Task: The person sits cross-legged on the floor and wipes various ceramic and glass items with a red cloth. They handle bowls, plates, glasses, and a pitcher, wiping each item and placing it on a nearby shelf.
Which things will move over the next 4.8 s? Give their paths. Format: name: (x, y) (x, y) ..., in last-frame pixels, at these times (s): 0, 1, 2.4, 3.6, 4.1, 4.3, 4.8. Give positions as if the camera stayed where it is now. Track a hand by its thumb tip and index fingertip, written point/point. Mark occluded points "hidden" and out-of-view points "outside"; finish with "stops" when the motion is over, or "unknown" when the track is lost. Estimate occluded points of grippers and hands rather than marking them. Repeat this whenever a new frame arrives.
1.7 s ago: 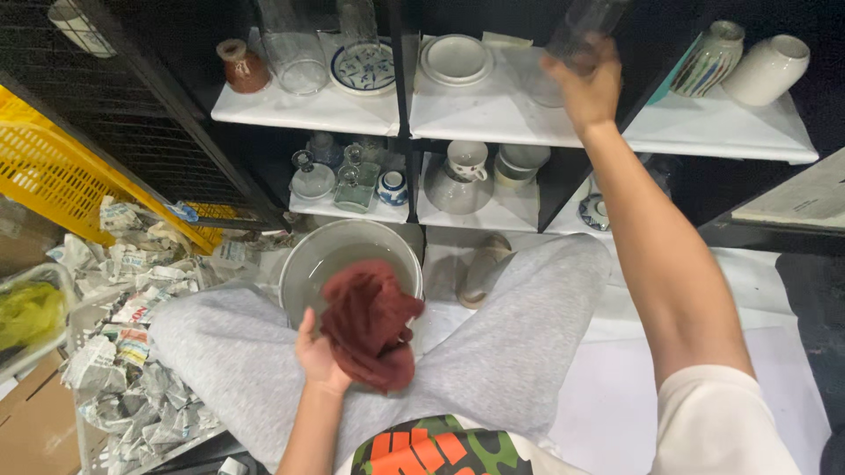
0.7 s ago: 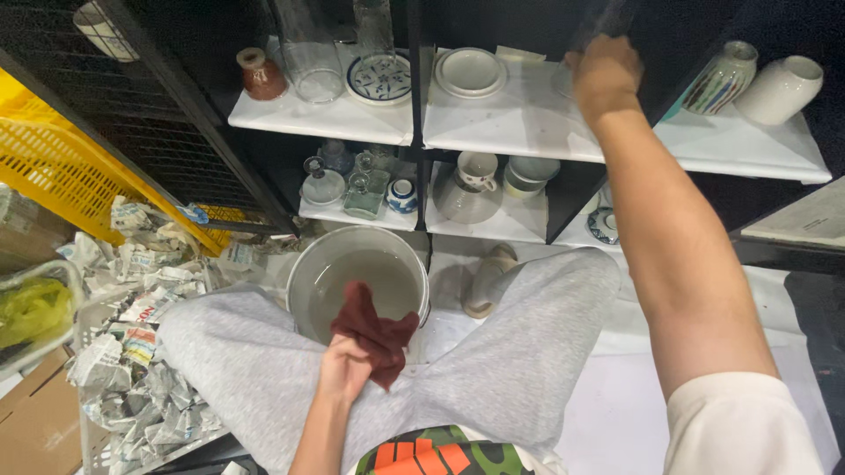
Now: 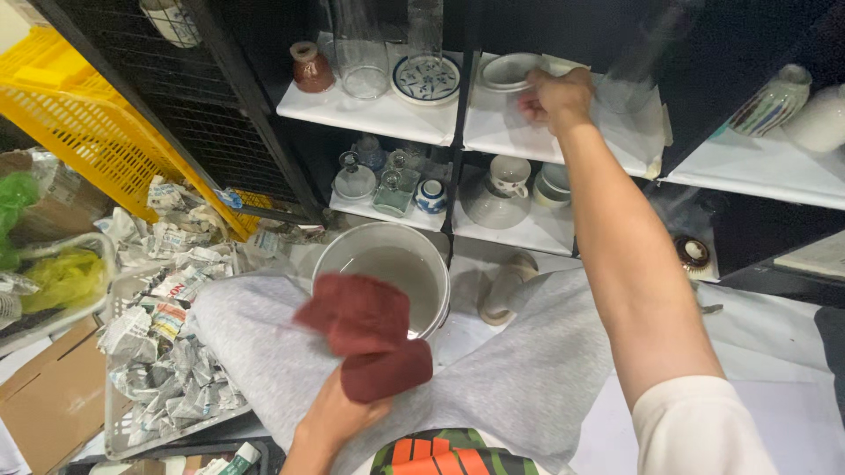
red cloth: (366, 332) (357, 343) (402, 344) (389, 333) (401, 354) (394, 346) (387, 347)
white ceramic lid with blue marks: (512, 71) (402, 311) (417, 311) (402, 306) (419, 328) (416, 323) (386, 311)
left hand: (384, 394)/(395, 365) (379, 312)/(383, 296) (395, 325)/(402, 314) (379, 320)/(383, 303) (396, 329)/(398, 305) (385, 318)/(402, 305) (353, 313)/(382, 294)
right hand: (531, 74)/(530, 88) (424, 308)/(425, 299) (424, 305)/(422, 292) (409, 323)/(414, 300) (423, 316)/(414, 305) (420, 313)/(417, 300) (415, 328)/(407, 323)

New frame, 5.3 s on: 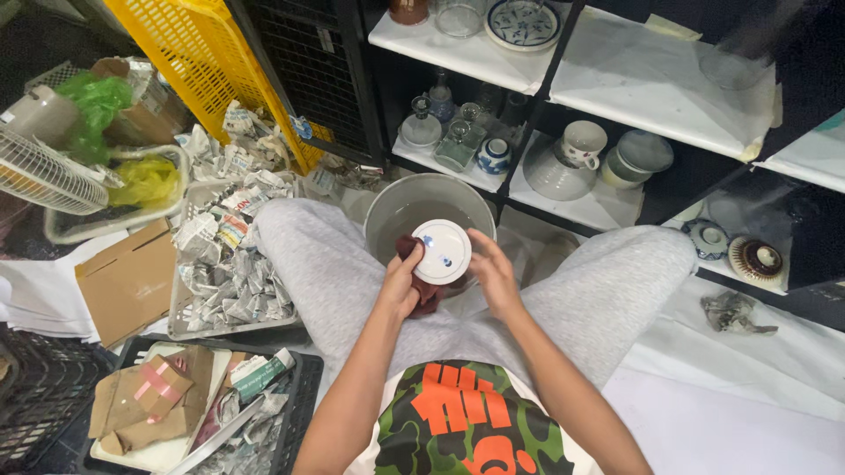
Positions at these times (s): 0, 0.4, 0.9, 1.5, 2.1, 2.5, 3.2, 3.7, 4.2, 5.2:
red cloth: (422, 285) (437, 287) (430, 264) (444, 260) (448, 262) (451, 276) (414, 271) (398, 247) (402, 262) (396, 269)
white ceramic lid with blue marks: (440, 251) (426, 250) (452, 228) (514, 203) (661, 67) (653, 52) (658, 48) stops
slim clear drinking glass: (526, 9) hidden hidden hidden hidden hidden hidden hidden outside (422, 245)
left hand: (417, 242)/(429, 238) (409, 242)/(430, 230) (405, 234)/(434, 227) (413, 245)/(435, 239) (422, 249)/(439, 242) (422, 250)/(442, 245) (406, 250)/(423, 227) (446, 262)/(450, 225) (441, 252)/(444, 245) (433, 270)/(411, 223)
right hand: (471, 260)/(465, 236) (449, 278)/(445, 266) (459, 264)/(454, 250) (534, 222)/(531, 213) (690, 73)/(678, 65) (666, 59)/(667, 62) (683, 53)/(701, 29) outside outside (422, 273)/(440, 249)

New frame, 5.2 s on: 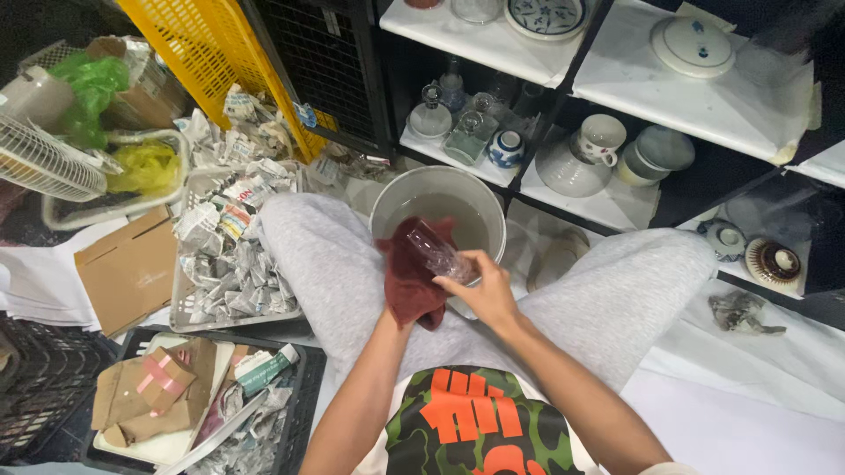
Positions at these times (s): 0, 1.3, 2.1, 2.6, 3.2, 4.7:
red cloth: (413, 280) (406, 274) (414, 278) (416, 271) (449, 293) (447, 288)
slim clear drinking glass: (440, 253) (418, 273) (436, 269) (431, 261) (474, 264) (481, 263)
left hand: (453, 281)/(429, 231) (388, 245)/(415, 232) (441, 256)/(450, 245) (413, 248)/(419, 238) (452, 286)/(460, 274) (452, 278)/(454, 262)
right hand: (439, 281)/(457, 256) (452, 293)/(443, 283) (450, 265)/(435, 287) (444, 286)/(448, 263) (490, 266)/(482, 252) (486, 283)/(484, 246)

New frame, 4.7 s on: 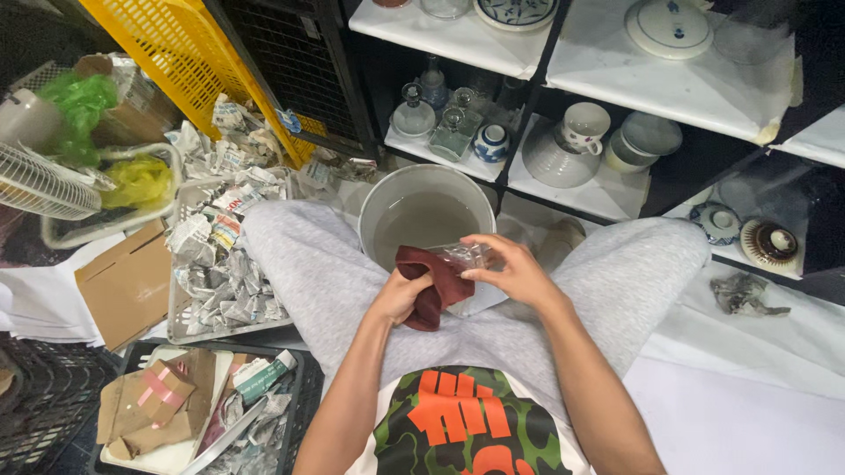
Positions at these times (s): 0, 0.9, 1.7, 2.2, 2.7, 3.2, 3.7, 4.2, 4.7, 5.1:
red cloth: (430, 284) (428, 281) (431, 282) (426, 276) (431, 273) (440, 271) (447, 281) (429, 276) (425, 281) (434, 287)
slim clear drinking glass: (462, 257) (454, 253) (458, 261) (433, 238) (451, 253) (448, 250) (448, 253) (444, 243) (434, 255) (431, 259)
left hand: (435, 273)/(438, 257) (439, 277)/(436, 261) (440, 278)/(439, 264) (423, 261)/(417, 243) (436, 264)/(434, 249) (444, 263)/(438, 249) (447, 274)/(445, 260) (427, 259)/(426, 245) (434, 261)/(439, 252) (447, 280)/(445, 261)
right hand: (466, 277)/(463, 240) (465, 276)/(464, 235) (469, 254)/(472, 258) (449, 272)/(447, 269) (454, 252)/(455, 239) (466, 240)/(459, 243) (474, 241)/(460, 249) (451, 244)/(459, 235) (434, 275)/(443, 239) (439, 289)/(436, 245)

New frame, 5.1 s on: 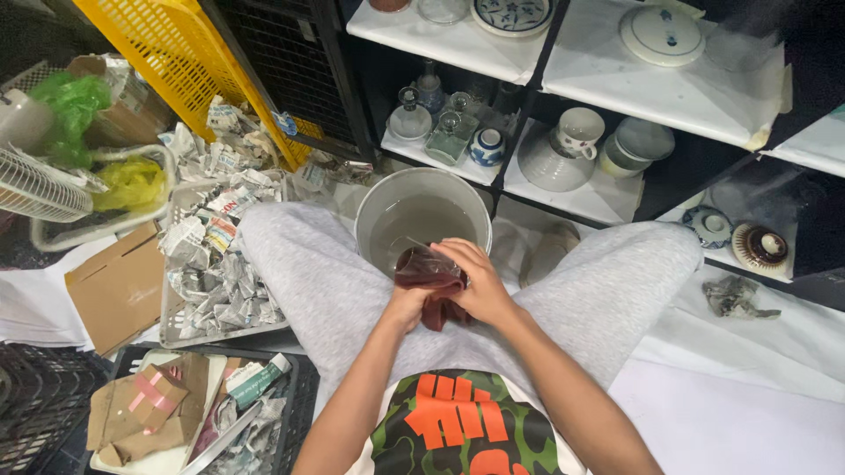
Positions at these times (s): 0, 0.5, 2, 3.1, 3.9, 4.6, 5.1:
red cloth: (433, 289) (422, 275) (408, 259) (387, 264) (378, 281) (393, 282) (397, 281)
slim clear drinking glass: (430, 261) (446, 255) (592, 10) stops
blue floral patterned plate: (511, 13) (511, 13) (511, 13) (510, 6) (414, 247) (422, 257) (427, 257)
left hand: (446, 282)/(444, 263) (399, 246)/(421, 237) (437, 258)/(431, 225) (430, 282)/(419, 238) (406, 258)/(402, 240) (407, 264)/(398, 247) (412, 268)/(410, 255)
right hand: (439, 291)/(435, 248) (452, 275)/(462, 242) (510, 75)/(506, 68) (510, 19)/(504, 27) (442, 263)/(441, 270) (449, 260)/(436, 260) (469, 239)/(459, 248)

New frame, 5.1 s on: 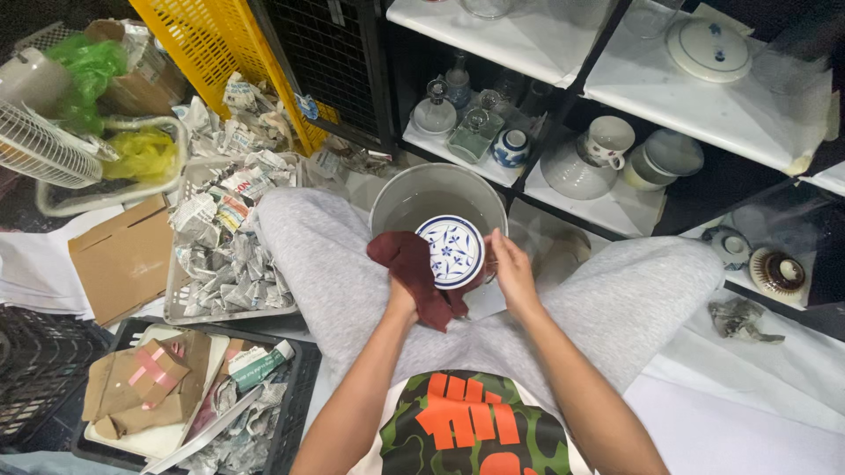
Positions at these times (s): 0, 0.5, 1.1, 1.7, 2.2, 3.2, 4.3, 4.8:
red cloth: (413, 274) (418, 275) (431, 279) (451, 270) (464, 274) (453, 270) (439, 267) (439, 273)
blue floral patterned plate: (448, 252) (456, 263) (464, 288) (465, 298) (479, 300) (486, 275) (477, 263) (468, 261)
left hand: (430, 262)/(428, 249) (433, 259)/(435, 253) (454, 263)/(453, 252) (466, 272)/(457, 248) (473, 291)/(460, 245) (464, 275)/(460, 245) (436, 247)/(455, 238) (440, 252)/(441, 236)
right hand: (493, 237)/(480, 245) (482, 255)/(477, 244) (476, 260)/(469, 255) (478, 254)/(471, 262) (486, 249)/(478, 260) (500, 243)/(490, 237) (499, 237)/(489, 237) (490, 238)/(470, 243)

